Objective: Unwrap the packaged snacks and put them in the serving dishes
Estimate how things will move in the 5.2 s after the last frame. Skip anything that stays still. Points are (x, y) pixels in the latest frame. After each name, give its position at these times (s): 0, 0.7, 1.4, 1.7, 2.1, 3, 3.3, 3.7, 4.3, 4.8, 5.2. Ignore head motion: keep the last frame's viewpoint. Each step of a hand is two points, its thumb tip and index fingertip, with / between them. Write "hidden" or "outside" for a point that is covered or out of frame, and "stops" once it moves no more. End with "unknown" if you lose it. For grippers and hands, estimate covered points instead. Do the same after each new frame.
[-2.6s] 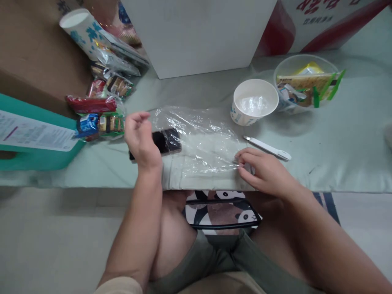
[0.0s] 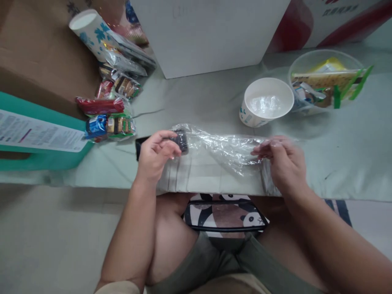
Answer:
clear plastic wrap: (217, 149) (210, 152) (192, 153) (196, 155) (202, 154) (207, 147) (208, 145) (207, 141) (217, 140) stops
left hand: (178, 139)/(177, 140) (163, 126)/(160, 138) (154, 131)/(156, 139) (156, 129)/(157, 139) (159, 129)/(159, 140) (166, 129)/(165, 142) (169, 130)/(166, 138) (170, 130)/(162, 129) (181, 135)/(179, 137) (183, 144)/(174, 127) (189, 150)/(175, 127)
right hand: (270, 138)/(260, 148) (238, 168)/(235, 161) (229, 178)/(238, 194) (235, 170)/(238, 184) (245, 167)/(246, 186) (248, 144)/(257, 159) (250, 144)/(257, 154) (216, 173)/(210, 159) (222, 168)/(221, 152) stops

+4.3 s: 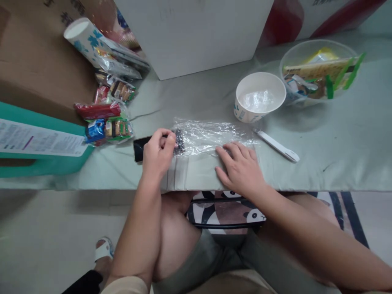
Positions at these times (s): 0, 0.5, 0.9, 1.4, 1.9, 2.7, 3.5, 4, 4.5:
clear plastic wrap: (211, 137) (211, 137) (212, 138) (213, 138) (210, 140) (211, 158) (226, 155) (225, 164) (229, 161)
left hand: (174, 134)/(173, 137) (177, 143)/(167, 127) (184, 149)/(170, 127) (187, 151)/(185, 135) (168, 136)/(168, 135) (194, 148)/(179, 123) (219, 142)/(215, 138) (210, 145)/(213, 147) (208, 142)/(212, 138)
right hand: (218, 165)/(216, 149) (218, 165)/(217, 150) (218, 165)/(217, 151) (218, 165)/(217, 150) (218, 169)/(216, 157) (219, 154)/(225, 128) (231, 142)/(237, 150) (234, 142)/(236, 142) (235, 137)/(235, 140)

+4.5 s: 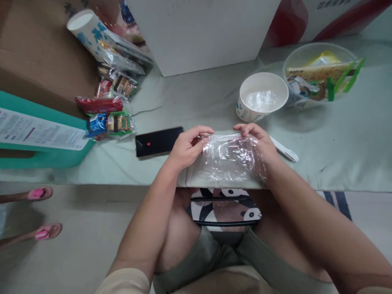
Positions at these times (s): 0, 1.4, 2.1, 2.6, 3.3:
clear plastic wrap: (230, 158) (229, 145) (228, 141) (226, 147) (232, 143)
left hand: (211, 139)/(215, 136) (224, 144)/(218, 143) (220, 142)/(217, 137) (221, 147)/(214, 142) (240, 146)/(236, 133)
right hand: (237, 136)/(237, 139) (238, 137)/(247, 118) (233, 141)/(236, 138) (233, 144)/(238, 147) (235, 145)/(235, 145)

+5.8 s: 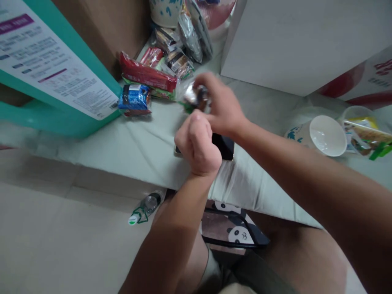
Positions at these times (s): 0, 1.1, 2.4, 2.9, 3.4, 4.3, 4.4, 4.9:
clear plastic wrap: (194, 95) (317, 144) (326, 133) (300, 166) (305, 169) (311, 166) (312, 164) (303, 157)
green-edged biscuit packet: (193, 96) (300, 139) (293, 133) (286, 165) (291, 172) (288, 176) (290, 176) (277, 160)
green-edged biscuit packet: (202, 96) (301, 144) (298, 130) (290, 165) (293, 170) (289, 172) (292, 172) (279, 155)
white utility knife: hidden (312, 172) (308, 166) (313, 165) (339, 169) stops
left hand: (189, 108)/(200, 140) (310, 145)/(282, 136) (291, 119)/(278, 119) (279, 154)/(280, 153) (295, 154)/(287, 162) (279, 138)/(274, 145) (274, 132)/(267, 140) (253, 120)/(247, 131)
right hand: (190, 112)/(188, 93) (308, 175)/(308, 172) (300, 170)/(291, 178) (306, 166)/(304, 162) (293, 176)/(296, 166) (299, 171)/(293, 171) (307, 170)/(301, 170) (318, 170)/(326, 166)

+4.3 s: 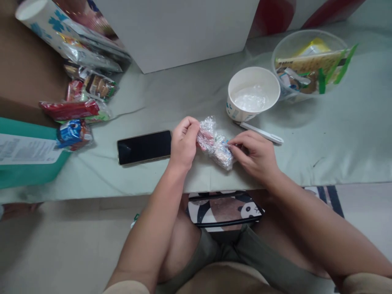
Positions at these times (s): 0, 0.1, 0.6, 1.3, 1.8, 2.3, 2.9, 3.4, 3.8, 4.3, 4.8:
clear plastic wrap: (215, 144) (214, 141) (213, 135) (216, 134) (219, 130) (220, 135) (222, 138) (215, 151) (214, 152) (219, 158) (225, 161)
green-edged biscuit packet: (222, 154) (225, 153) (216, 140) (218, 137) (216, 132) (220, 135) (221, 139) (222, 145) (222, 145) (226, 143) (227, 149)
green-edged biscuit packet: (223, 150) (225, 149) (216, 135) (218, 132) (216, 127) (220, 130) (222, 134) (222, 140) (222, 140) (226, 137) (228, 144)
left hand: (199, 120)/(196, 130) (191, 117)/(190, 127) (168, 114)/(169, 126) (180, 123)/(179, 123) (186, 125)/(188, 128) (196, 132)/(198, 135) (202, 138)/(204, 142) (194, 161)/(186, 175) (187, 157)/(179, 169) (197, 165)/(194, 158) (197, 148)/(200, 151)
right hand: (232, 145)/(227, 147) (236, 142)/(233, 144) (264, 134)/(266, 128) (261, 137)/(258, 139) (260, 137)/(256, 138) (247, 142)/(242, 136) (253, 154)/(249, 158) (241, 165)/(237, 170) (248, 158)/(240, 139) (247, 152)/(243, 126) (251, 141)/(244, 138)

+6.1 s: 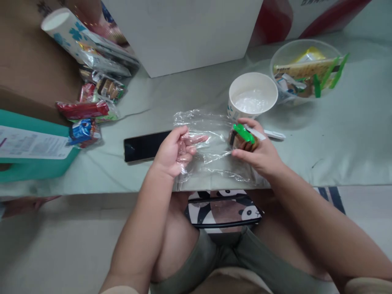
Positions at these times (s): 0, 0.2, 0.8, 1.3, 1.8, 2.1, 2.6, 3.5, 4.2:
clear plastic wrap: (210, 147) (215, 147) (227, 146) (225, 147) (226, 147) (225, 146) (225, 145) (204, 159) (221, 154)
green-edged biscuit packet: (243, 137) (256, 131) (350, 6) (291, 58) (294, 63) stops
green-edged biscuit packet: (246, 144) (265, 135) (365, 1) (301, 50) (323, 34) (353, 29) (340, 62) stops
left hand: (191, 127)/(183, 141) (191, 127)/(181, 141) (200, 124)/(193, 135) (199, 124)/(196, 132) (200, 123)/(197, 132) (201, 123)/(195, 132) (201, 122)/(194, 133) (174, 129)/(176, 133) (187, 133)/(178, 115)
right hand: (229, 151)/(234, 123) (253, 137)/(255, 113) (317, 38)/(346, 2) (284, 59)/(291, 50) (318, 31)/(318, 33) (345, 20)/(352, 20) (334, 59)/(350, 56) (244, 140)/(243, 140) (261, 134)/(271, 116)

